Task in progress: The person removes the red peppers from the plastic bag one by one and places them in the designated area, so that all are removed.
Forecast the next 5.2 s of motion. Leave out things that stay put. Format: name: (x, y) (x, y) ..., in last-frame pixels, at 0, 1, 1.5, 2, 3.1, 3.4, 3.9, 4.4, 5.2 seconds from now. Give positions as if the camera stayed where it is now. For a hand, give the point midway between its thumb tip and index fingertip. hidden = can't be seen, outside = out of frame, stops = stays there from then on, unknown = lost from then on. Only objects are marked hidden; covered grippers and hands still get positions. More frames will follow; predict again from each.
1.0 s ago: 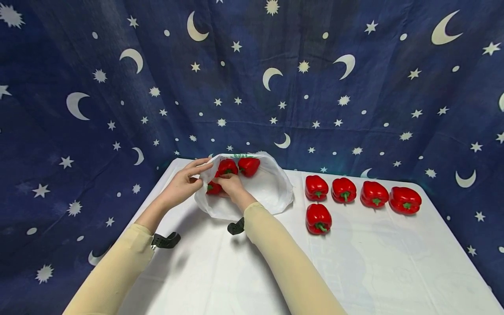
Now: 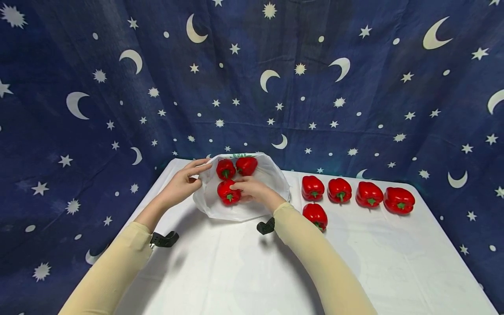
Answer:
red bell pepper: (229, 192) (241, 196) (241, 196) (242, 196) (243, 195) (245, 194) (256, 191) (274, 189) (319, 192)
right hand: (233, 186) (246, 189) (246, 188) (243, 188) (244, 188) (246, 187) (258, 185) (278, 183) (329, 186)

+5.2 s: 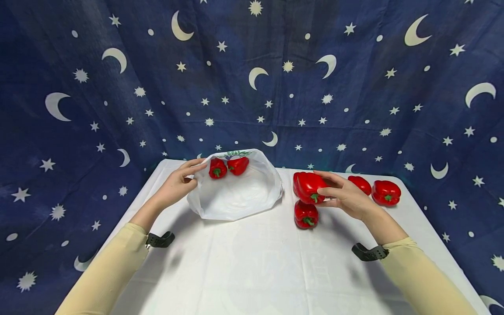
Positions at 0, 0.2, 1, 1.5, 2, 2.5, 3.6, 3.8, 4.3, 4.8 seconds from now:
red bell pepper: (310, 188) (321, 191) (338, 209) (337, 214) stops
right hand: (319, 181) (329, 184) (346, 202) (344, 207) (343, 210) (343, 210) (353, 204) (358, 198) (339, 185) (305, 185)

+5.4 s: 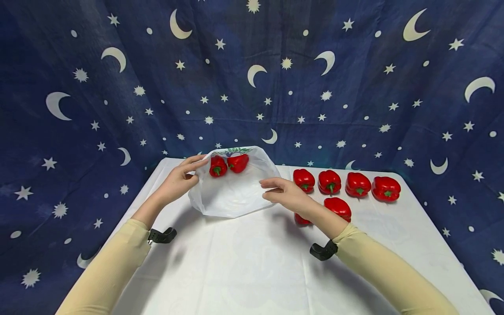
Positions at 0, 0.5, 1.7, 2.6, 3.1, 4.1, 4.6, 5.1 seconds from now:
red bell pepper: (238, 163) (238, 163) (238, 163) (237, 162) (237, 162) (237, 182) stops
right hand: (262, 190) (249, 183) (245, 165) (242, 159) (242, 160) (242, 179) stops

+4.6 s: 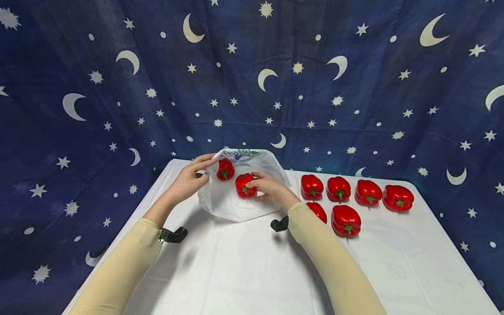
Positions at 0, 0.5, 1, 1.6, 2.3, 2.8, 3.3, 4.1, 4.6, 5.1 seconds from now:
red bell pepper: (247, 186) (246, 186) (247, 186) (247, 186) (263, 188) (296, 190) (327, 194) (374, 202) (381, 221) (381, 221)
right hand: (250, 180) (249, 179) (248, 178) (248, 179) (267, 182) (302, 184) (336, 188) (385, 200) (391, 215) (390, 217)

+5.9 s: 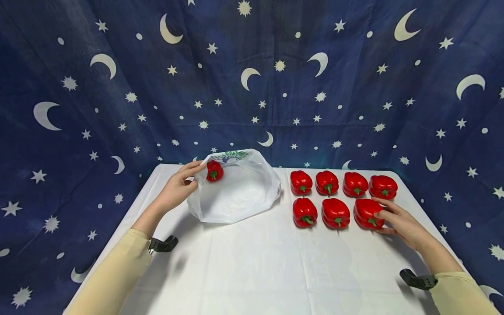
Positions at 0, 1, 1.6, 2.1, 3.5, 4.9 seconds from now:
right hand: (377, 208) (379, 206) (380, 190) (321, 189) (238, 173) (218, 167)

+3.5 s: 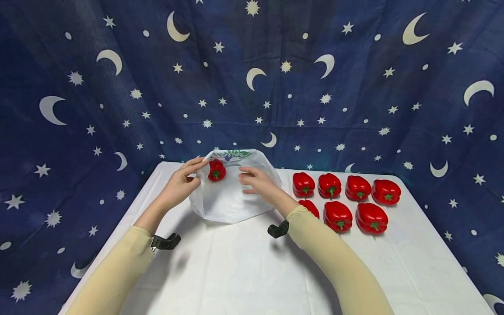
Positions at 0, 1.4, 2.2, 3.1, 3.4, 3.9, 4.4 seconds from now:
red bell pepper: (217, 171) (215, 170) (216, 170) (229, 186) (236, 193) (239, 196) (240, 196)
right hand: (241, 174) (221, 166) (218, 164) (232, 180) (239, 187) stops

